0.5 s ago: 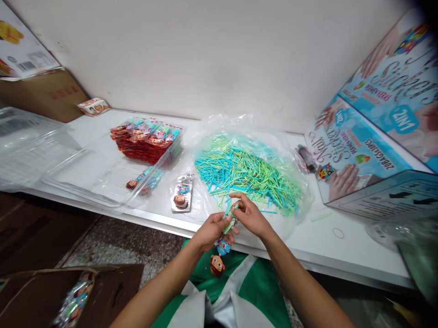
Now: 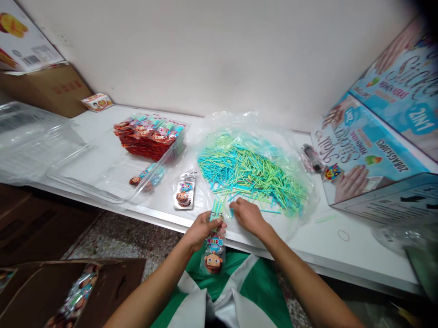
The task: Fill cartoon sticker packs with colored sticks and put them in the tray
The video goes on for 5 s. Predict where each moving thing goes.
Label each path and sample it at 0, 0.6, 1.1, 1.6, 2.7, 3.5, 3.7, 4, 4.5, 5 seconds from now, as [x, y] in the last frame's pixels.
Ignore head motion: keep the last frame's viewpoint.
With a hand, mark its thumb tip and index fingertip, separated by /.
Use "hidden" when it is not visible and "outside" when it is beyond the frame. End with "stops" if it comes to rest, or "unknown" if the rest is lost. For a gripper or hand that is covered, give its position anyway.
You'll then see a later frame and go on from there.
cartoon sticker pack: [215, 242] [217, 240] [221, 239] [221, 234] [220, 211] [152, 181] [139, 175] stops
left hand: [223, 218]/[222, 220] [226, 216]/[225, 218] [232, 219]/[230, 219] [231, 217]/[229, 213] [224, 213]/[225, 206] unknown
right hand: [236, 209]/[233, 209] [236, 196]/[230, 191] [235, 188]/[233, 184] [231, 203]/[227, 199] [234, 199]/[230, 199] [243, 191]/[240, 190] [240, 192]/[237, 192] [234, 199]/[231, 199] [232, 206]/[228, 206] [227, 207]/[223, 209]

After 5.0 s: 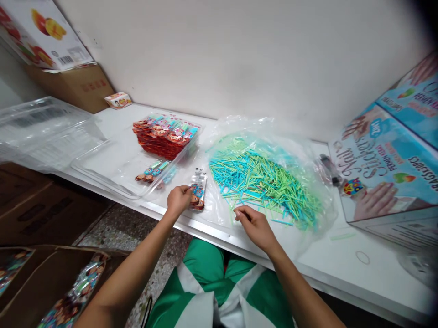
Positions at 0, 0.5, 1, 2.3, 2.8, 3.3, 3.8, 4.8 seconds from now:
cartoon sticker pack: [198, 190] [224, 218] [226, 222] [219, 223] [218, 217] [223, 213] [231, 220] [233, 230]
bunch of mostly blue sticks: hidden hidden [281, 215] [254, 188] [262, 185] [257, 203] [256, 206] [252, 206]
left hand: [193, 188]/[192, 193] [226, 212]/[227, 213] [233, 211]/[233, 211] [223, 222]/[222, 226] [223, 217]/[222, 221] [229, 207]/[229, 207] [240, 211]/[238, 210] [245, 219]/[243, 221]
right hand: [239, 213]/[234, 215] [227, 221]/[228, 223] [283, 222]/[279, 220] [255, 191]/[255, 191] [260, 186]/[256, 189] [255, 205]/[252, 203] [256, 204]/[250, 203] [252, 209]/[247, 206]

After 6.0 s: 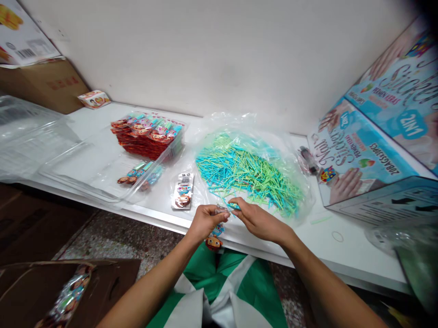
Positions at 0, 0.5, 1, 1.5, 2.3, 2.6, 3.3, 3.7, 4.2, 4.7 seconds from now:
cartoon sticker pack: [218, 228] [221, 222] [217, 238] [218, 240] stops
bunch of mostly blue sticks: [233, 207] [229, 218] [234, 219] [226, 209] [231, 215] stops
left hand: [230, 215]/[229, 216] [225, 218]/[228, 218] [233, 225]/[235, 229] [231, 215]/[232, 221] [235, 217]/[237, 226] [235, 219]/[238, 227] [235, 218]/[239, 227] [233, 217]/[237, 224] [234, 219]/[240, 227] [230, 218]/[233, 223]
right hand: [235, 214]/[229, 205] [237, 223]/[227, 210] [235, 227]/[220, 208] [233, 204]/[230, 207] [235, 208]/[231, 208] [235, 209]/[234, 210] [234, 209]/[232, 210] [238, 212]/[233, 209] [233, 207]/[230, 207] [238, 203]/[234, 204]

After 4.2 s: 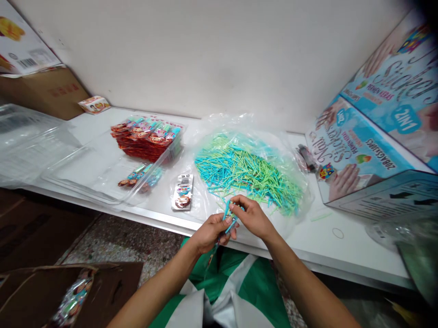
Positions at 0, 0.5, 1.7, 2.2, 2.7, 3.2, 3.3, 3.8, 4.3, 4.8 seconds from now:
left hand: [232, 218]/[238, 225] [229, 217]/[232, 222] [226, 216]/[226, 221] [228, 216]/[226, 221] [228, 216]/[228, 219] [229, 216]/[230, 220] stops
right hand: [231, 206]/[229, 206] [236, 202]/[233, 203] [234, 195]/[232, 185] [232, 203]/[227, 197] [230, 208]/[230, 211] [231, 208]/[229, 210] [232, 209]/[230, 211] [230, 205]/[228, 207] [230, 208]/[226, 205] [233, 209]/[231, 207]

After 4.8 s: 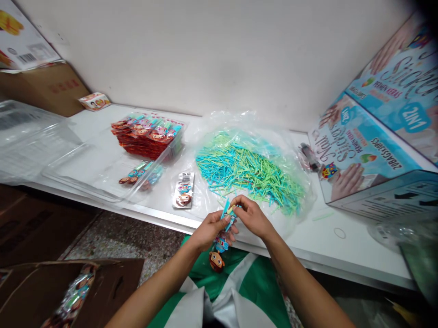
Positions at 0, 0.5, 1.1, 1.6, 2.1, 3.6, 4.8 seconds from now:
cartoon sticker pack: [222, 241] [222, 239] [221, 216] [187, 190] hidden [128, 172] [128, 172]
cartoon sticker pack: [184, 190] [184, 190] [184, 190] [184, 190] [184, 190] hidden [208, 226]
bunch of mostly blue sticks: [228, 212] [228, 213] [220, 210] [187, 181] hidden hidden hidden
left hand: [232, 217]/[234, 220] [231, 215]/[234, 219] [226, 217]/[228, 200] [186, 190]/[184, 180] unknown
right hand: [234, 208]/[232, 206] [232, 205]/[230, 206] [235, 206]/[233, 210] [234, 198]/[233, 200] [232, 198]/[232, 200] [237, 211]/[235, 214] [249, 203]/[245, 203]

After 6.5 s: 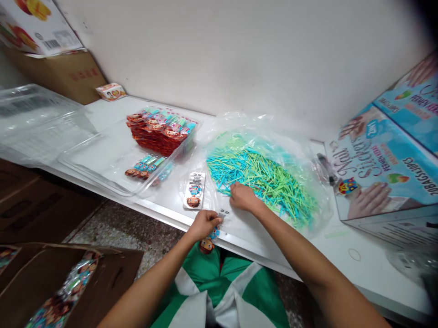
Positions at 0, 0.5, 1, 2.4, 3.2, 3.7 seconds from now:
bunch of green and blue sticks: [232, 190] [245, 188] [264, 198] [259, 197] [264, 209] [258, 212]
right hand: [231, 197]/[232, 191] [246, 188]/[246, 188] [260, 200]/[258, 195] [255, 200]/[251, 197] [256, 204]/[253, 207] [256, 204]/[249, 207]

